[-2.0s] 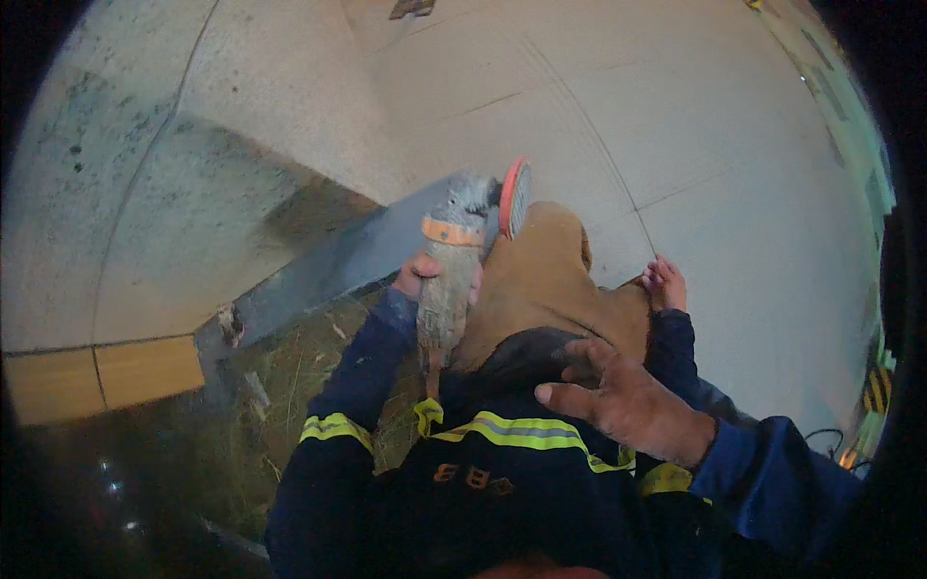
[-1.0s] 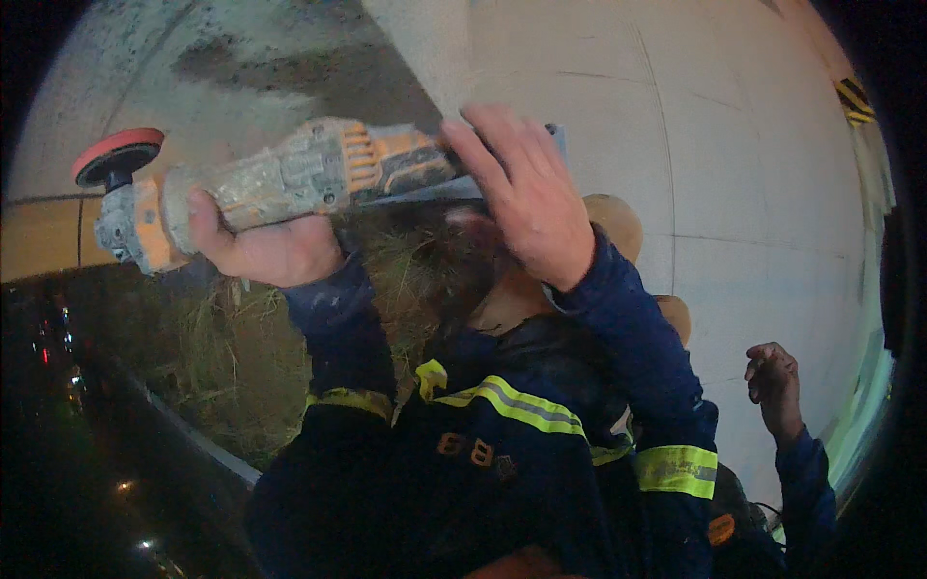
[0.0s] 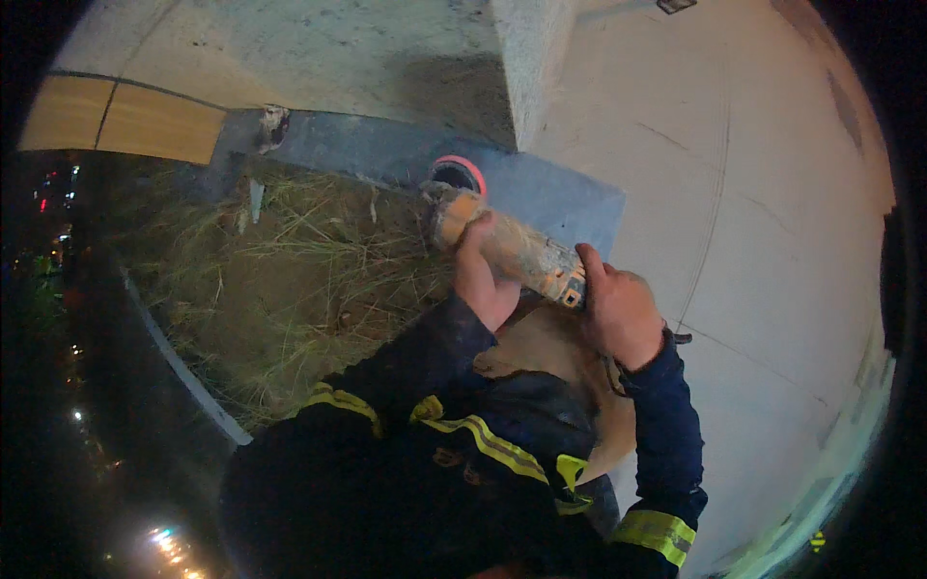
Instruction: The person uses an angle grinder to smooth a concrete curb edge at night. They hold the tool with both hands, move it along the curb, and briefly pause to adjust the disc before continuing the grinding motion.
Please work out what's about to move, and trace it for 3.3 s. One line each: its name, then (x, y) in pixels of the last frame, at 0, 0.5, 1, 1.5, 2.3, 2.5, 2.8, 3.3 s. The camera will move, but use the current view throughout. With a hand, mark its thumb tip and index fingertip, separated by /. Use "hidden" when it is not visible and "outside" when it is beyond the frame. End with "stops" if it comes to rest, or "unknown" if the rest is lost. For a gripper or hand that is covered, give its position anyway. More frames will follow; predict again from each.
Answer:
orange angle grinder with red disc: (504, 243) (483, 260) (460, 273) (463, 329) (441, 192) (491, 185) (524, 191) (191, 149)
left hand: (485, 220)/(497, 212) (467, 234)/(479, 232) (448, 263)/(454, 252) (429, 354)/(426, 317) (415, 292)/(406, 280) (399, 384)/(394, 381) (424, 410)/(423, 415) (438, 360)/(439, 365)
right hand: (595, 300)/(587, 249) (569, 312)/(564, 257) (594, 293)/(551, 226) (581, 218)/(507, 210) (548, 171)/(498, 161) (556, 173)/(548, 167) (579, 183)/(578, 175) (256, 71)/(222, 77)

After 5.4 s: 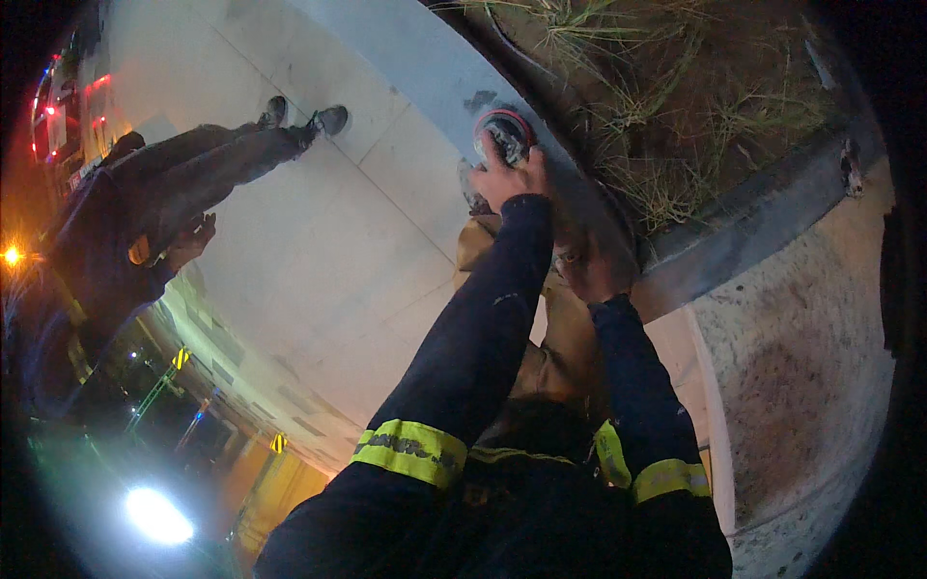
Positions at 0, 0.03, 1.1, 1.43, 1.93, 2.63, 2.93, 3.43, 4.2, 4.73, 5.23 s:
orange angle grinder with red disc: (530, 185) (528, 184) (535, 173) (512, 183) (516, 174) (534, 174) (520, 180) (516, 145) (503, 146) (533, 214) (502, 159)
left hand: (532, 154)/(478, 135) (530, 150)/(476, 131) (539, 142)/(487, 111) (512, 150)/(459, 127) (515, 136)/(462, 114) (539, 146)/(491, 114) (513, 142)/(460, 119) (520, 112)/(465, 84) (495, 111)/(441, 91) (526, 185)/(474, 168) (493, 127)/(439, 108)
right hand: (562, 261)/(580, 231) (562, 260)/(580, 228) (569, 233)/(564, 216) (564, 231)/(562, 210) (553, 239)/(561, 216) (593, 228)/(569, 233) (565, 235)/(563, 226) (567, 212)/(562, 194) (542, 221)/(549, 192) (578, 283)/(595, 242) (542, 234)/(565, 199)

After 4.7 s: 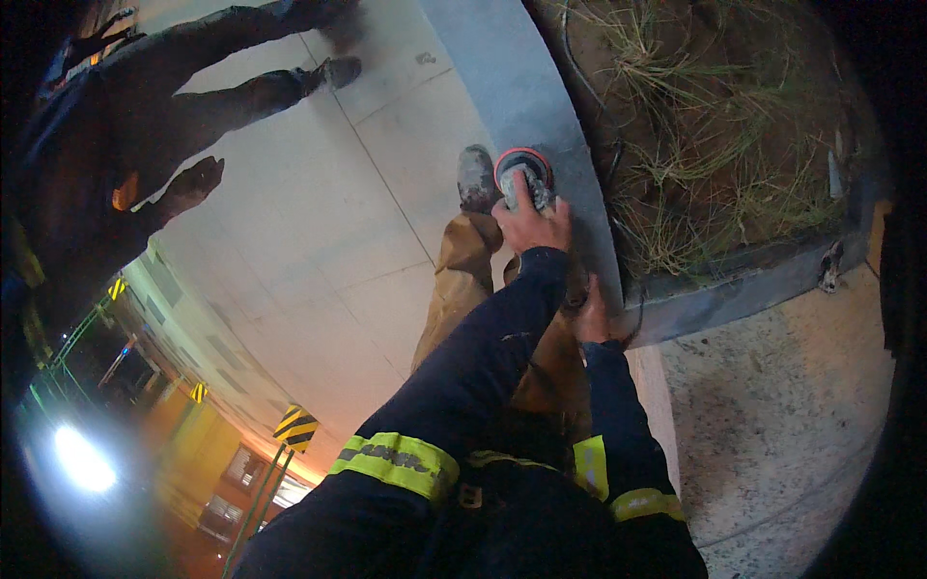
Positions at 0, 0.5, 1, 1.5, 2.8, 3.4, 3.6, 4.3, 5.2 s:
orange angle grinder with red disc: (547, 230) (535, 170) (522, 157) (512, 135) (553, 144) (558, 149) (553, 170) (566, 213) (580, 239)
left hand: (555, 203)/(513, 172) (546, 139)/(500, 102) (531, 122)/(484, 88) (521, 98)/(469, 66) (571, 113)/(525, 70) (572, 118)/(533, 73) (570, 142)/(530, 99) (581, 183)/(546, 144) (599, 217)/(570, 175)
right hand: (566, 303)/(591, 270) (546, 250)/(574, 222) (532, 236)/(568, 200) (522, 217)/(554, 183) (554, 220)/(580, 190) (557, 226)/(570, 200) (558, 246)/(568, 224) (564, 281)/(594, 247) (578, 309)/(604, 280)

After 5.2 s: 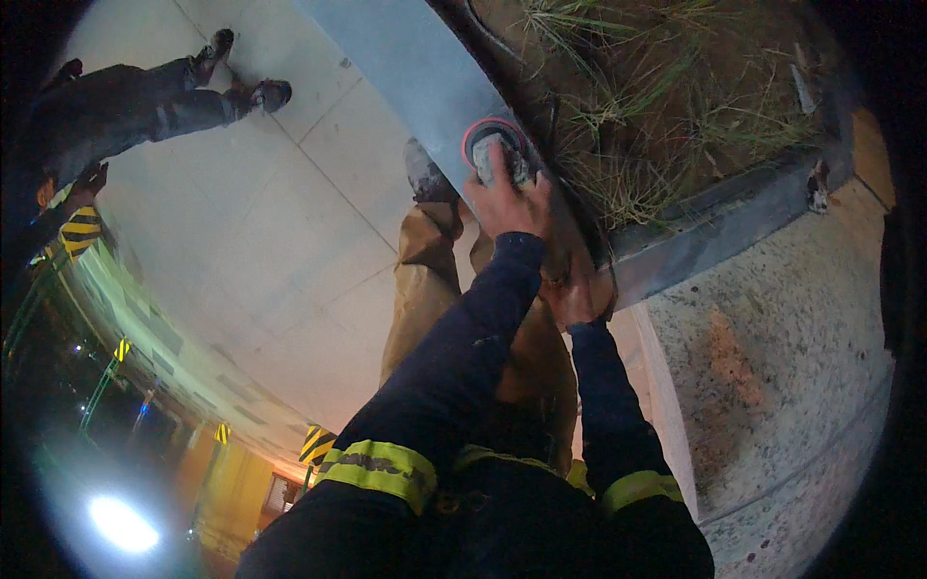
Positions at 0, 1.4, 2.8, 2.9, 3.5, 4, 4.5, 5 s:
orange angle grinder with red disc: (524, 207) (524, 194) (519, 212) (500, 211) (502, 216) (492, 214) (489, 206) (507, 216)
left hand: (538, 179)/(492, 142) (542, 167)/(501, 122) (528, 185)/(483, 149) (514, 178)/(472, 145) (509, 187)/(460, 157) (493, 187)/(444, 161) (492, 177)/(443, 150) (515, 190)/(467, 161)
right hand: (540, 282)/(565, 245) (532, 275)/(558, 241) (533, 285)/(557, 255) (526, 281)/(547, 250) (526, 289)/(556, 253) (520, 288)/(547, 249) (517, 278)/(545, 239) (533, 292)/(560, 254)

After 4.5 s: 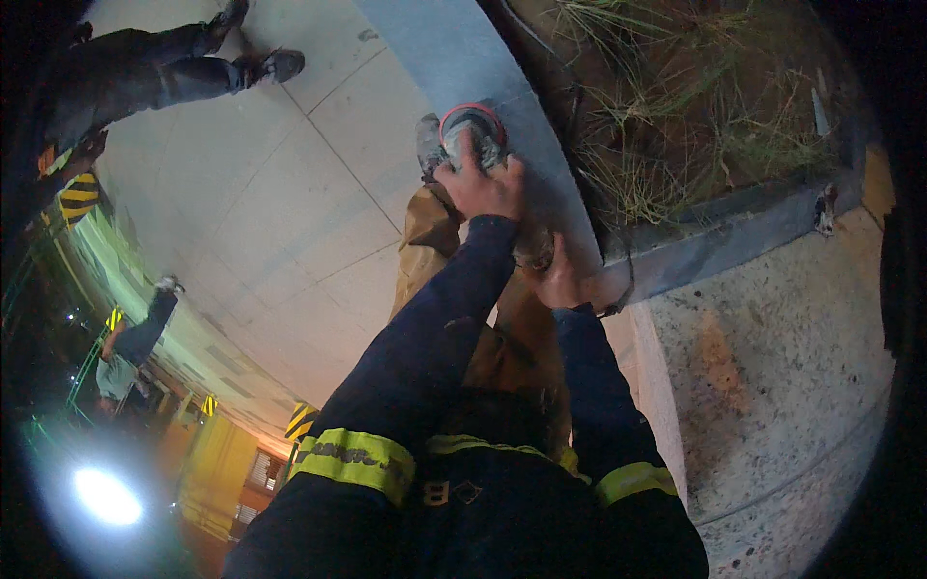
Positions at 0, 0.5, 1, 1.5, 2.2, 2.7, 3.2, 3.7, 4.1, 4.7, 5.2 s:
orange angle grinder with red disc: (503, 191) (520, 203) (539, 183) (530, 162) (509, 122) outside outside outside outside outside outside
left hand: (509, 161)/(462, 130) (531, 177)/(486, 144) (558, 157)/(515, 116) (539, 130)/(495, 92) (524, 69)/outside outside outside outside outside outside unknown
right hand: (524, 266)/(554, 229) (538, 281)/(568, 245) (548, 265)/(582, 226) (537, 238)/(570, 207) (516, 248)/(579, 195) (328, 58)/(379, 14) outside outside outside outside outside

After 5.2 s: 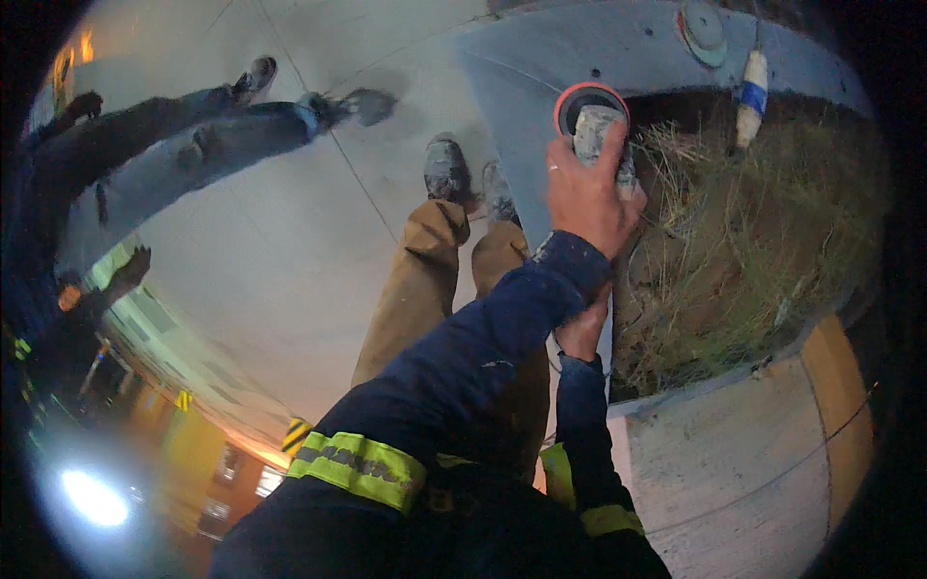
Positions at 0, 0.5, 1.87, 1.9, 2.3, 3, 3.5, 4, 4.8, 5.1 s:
orange angle grinder with red disc: (600, 195) (612, 213) (537, 554) (530, 553) (485, 573) (492, 274) (465, 137) (496, 114) (500, 105) (504, 111)
left hand: (632, 189)/(616, 125) (635, 210)/(620, 137) (479, 502)/(544, 515) (473, 504)/(540, 520) (482, 464)/(471, 394) (381, 236)/(496, 226) (386, 82)/(437, 63) (399, 65)/(454, 33) (415, 47)/(467, 23) (418, 46)/(469, 24)
right hand: (553, 290)/(596, 262) (560, 305)/(616, 278) (524, 569)/(564, 558) (523, 558)/(559, 549) (547, 549)/(587, 522) (502, 285)/(508, 277) (481, 153)/(467, 156) (510, 135)/(497, 138) (518, 122)/(508, 126) (522, 135)/(512, 138)

